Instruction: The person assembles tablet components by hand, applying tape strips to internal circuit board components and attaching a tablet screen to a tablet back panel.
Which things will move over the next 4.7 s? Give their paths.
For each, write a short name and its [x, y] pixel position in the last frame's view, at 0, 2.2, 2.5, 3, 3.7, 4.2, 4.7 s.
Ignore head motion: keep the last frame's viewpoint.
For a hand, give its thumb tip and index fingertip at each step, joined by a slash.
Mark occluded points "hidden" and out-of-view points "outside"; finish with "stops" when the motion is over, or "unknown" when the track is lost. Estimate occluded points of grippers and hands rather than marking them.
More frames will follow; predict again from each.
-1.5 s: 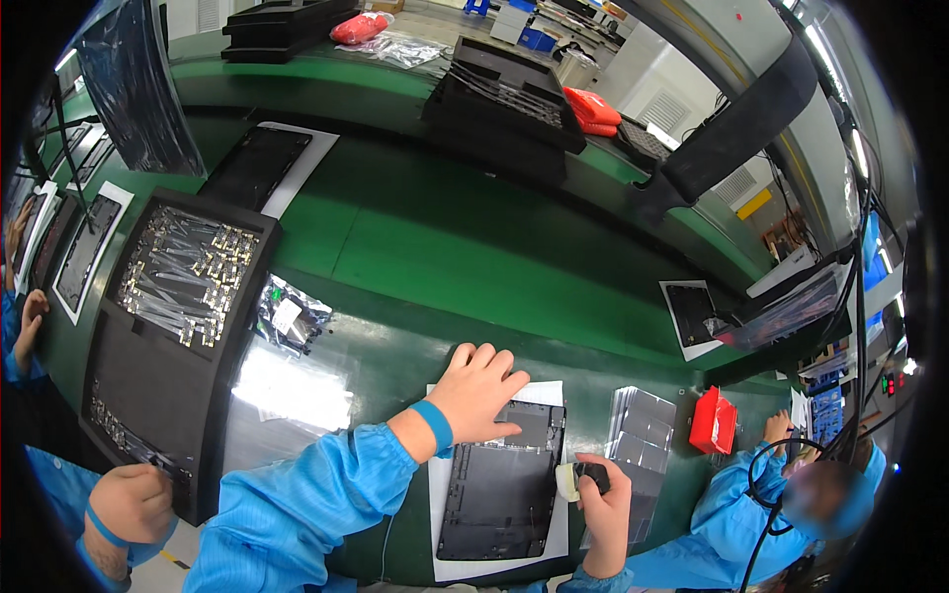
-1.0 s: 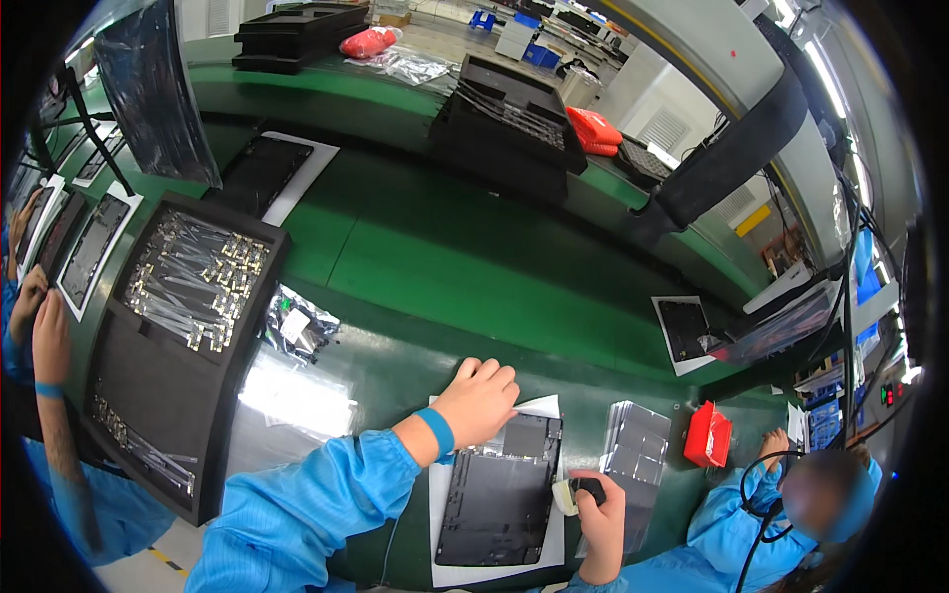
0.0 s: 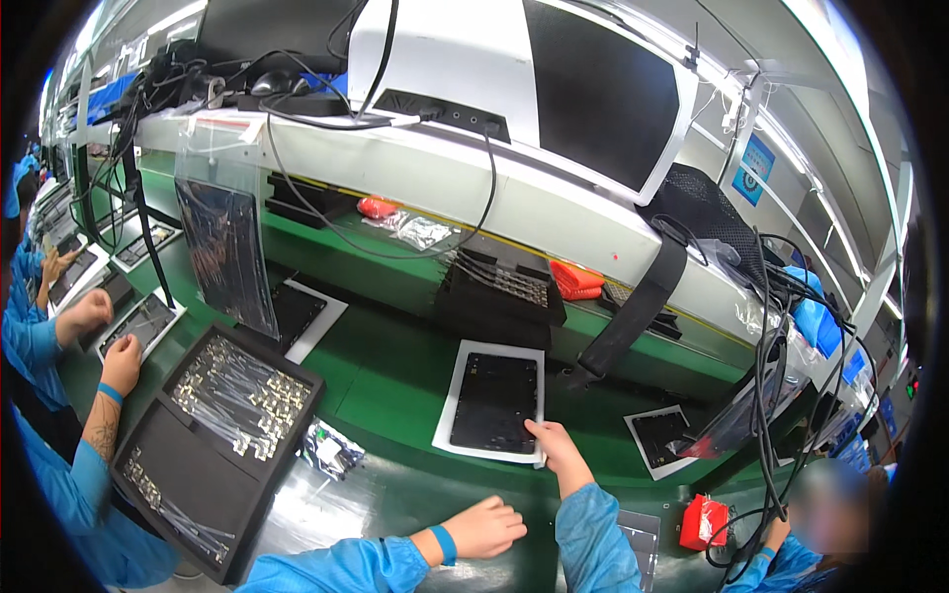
black tablet back panel on white foam sheet: [495, 402] [442, 389] stops
black tablet back panel on white foam sheet: hidden hidden [466, 498] [486, 576] [503, 566] stops
left hand: [504, 538]/[511, 532] [467, 474]/[471, 474] [454, 513]/[460, 514] [473, 521]/[476, 516] [585, 577]/[603, 543] [585, 589]/[610, 562] outside/[607, 586]

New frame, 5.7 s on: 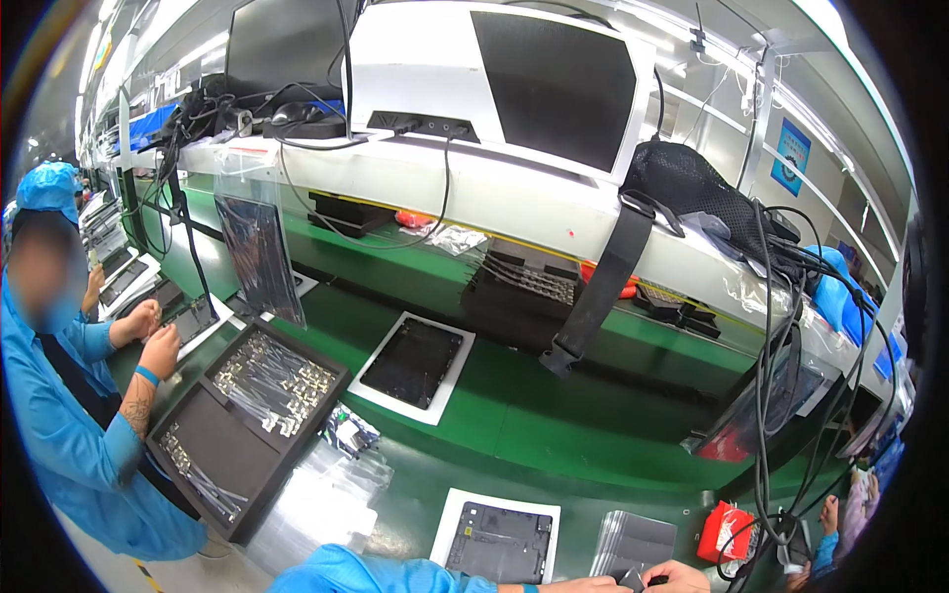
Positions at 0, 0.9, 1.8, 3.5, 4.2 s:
black rectangular adhesive patch: [633, 581] [509, 575] [512, 556] [517, 536] [517, 537]
left hand: outside [515, 576]/[523, 571] [510, 560]/[523, 532] [516, 532]/[518, 526] [508, 543]/[517, 535]
right hand: outside/[641, 592] outside [534, 583]/[537, 584] [531, 587]/[522, 560] [529, 584]/[524, 554]

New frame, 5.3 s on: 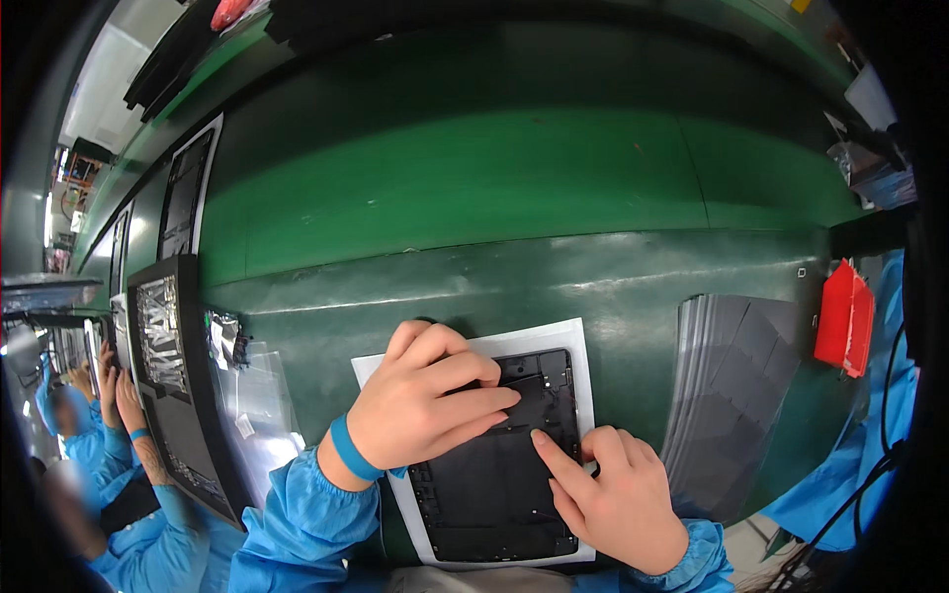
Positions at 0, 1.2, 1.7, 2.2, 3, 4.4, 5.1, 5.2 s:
black tablet back panel on white foam sheet: [489, 463] [489, 463] [489, 463] [489, 463] [489, 463] [501, 447] [273, 166] [291, 164]
small black pressing tool with cream pad: hidden hidden [578, 499] [572, 386] [603, 378] hidden hidden hidden
left hand: [492, 422]/[507, 401] [497, 406]/[516, 343] [514, 401]/[528, 338] [528, 393]/[537, 335] [485, 317]/[493, 312] [475, 374]/[433, 357] [244, 253]/[225, 240] [260, 255]/[248, 243]
right hand: [563, 485]/[536, 440] [556, 451]/[556, 378] [603, 486]/[598, 453] [570, 376]/[584, 366] [590, 376]/[602, 365] [684, 386]/[684, 359] [452, 117]/[457, 124] [466, 124]/[479, 122]

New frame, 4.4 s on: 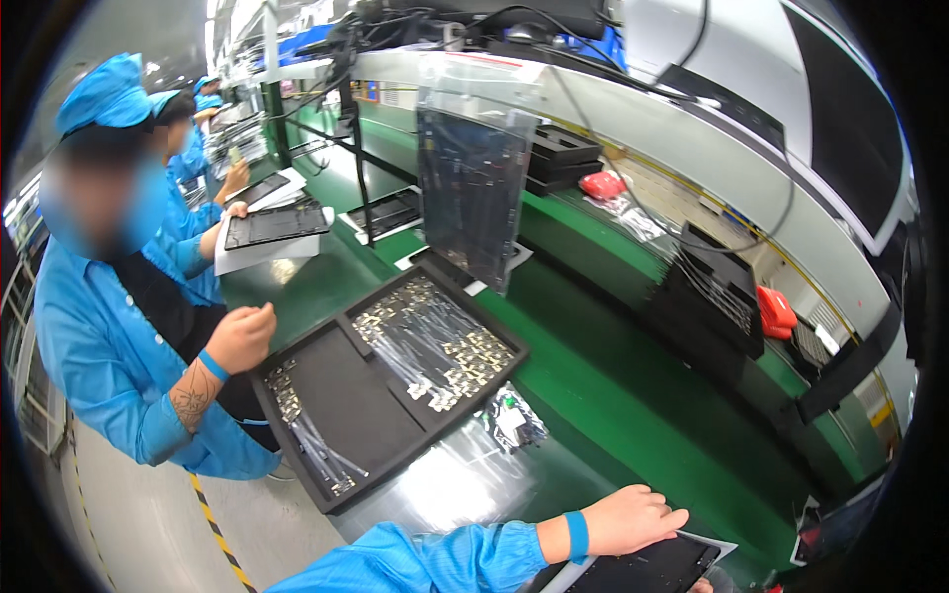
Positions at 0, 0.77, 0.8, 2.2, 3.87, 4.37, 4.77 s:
black tablet back panel on white foam sheet: [641, 574] [665, 405] [661, 406] [566, 343] stops
small black pressing tool with cream pad: hidden hidden hidden hidden [680, 485] [659, 484] [659, 480]
left hand: [672, 535]/[662, 523] [606, 413]/[607, 398] [607, 421]/[608, 410] [626, 494]/[619, 493] [283, 232]/[291, 234] [478, 309]/[492, 321] outside
right hand: outside [682, 431]/[677, 433] [678, 436]/[679, 438] [688, 454]/[686, 445] [695, 461]/[692, 454] [678, 466]/[675, 460] [667, 458]/[670, 446]

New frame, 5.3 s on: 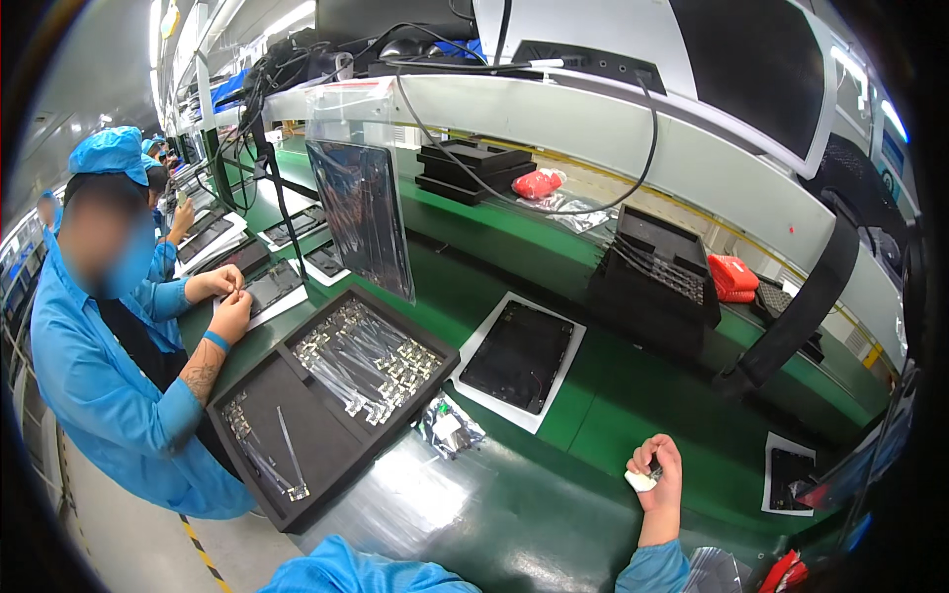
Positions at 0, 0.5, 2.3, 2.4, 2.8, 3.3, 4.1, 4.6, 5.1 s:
small black pressing tool with cream pad: [644, 476] [641, 481] hidden hidden [536, 482] [526, 508] hidden hidden hidden
grey flex cable with small circuit board: [292, 454] [292, 454] [292, 454] [292, 454] [285, 439] [304, 470] [400, 585] [439, 561] [477, 557]
left hand: outside outside [333, 506]/[345, 488] [335, 503]/[347, 487] [314, 499]/[335, 484] [294, 494]/[287, 485] [441, 552]/[466, 547] [437, 516]/[443, 540] [458, 519]/[466, 499]
right hand: [661, 446]/[653, 444] [652, 453]/[649, 449] [530, 433]/[528, 433] [534, 431]/[531, 432] [514, 453]/[512, 449] [505, 477]/[505, 483] [487, 535]/[495, 534] [499, 536]/[495, 530] [466, 526]/[462, 507]

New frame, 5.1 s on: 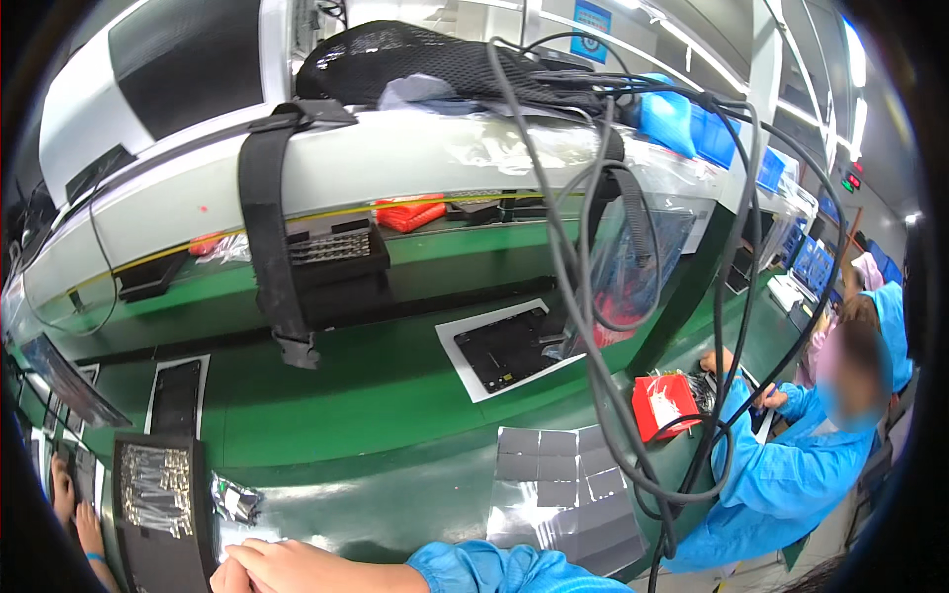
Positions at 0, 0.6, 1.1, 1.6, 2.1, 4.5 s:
grey flex cable with small circuit board: [260, 584] [280, 569] [254, 590] [249, 583] [253, 587] hidden
left hand: [259, 567]/[252, 549] [275, 565]/[271, 561] [259, 571]/[260, 558] [256, 570]/[251, 564] [264, 578]/[252, 572] [213, 563]/[208, 553]
right hand: [248, 571]/[237, 557] [289, 554]/[292, 550] [288, 574]/[288, 573] [282, 577]/[284, 574] [290, 580]/[300, 582] [234, 584]/[235, 580]

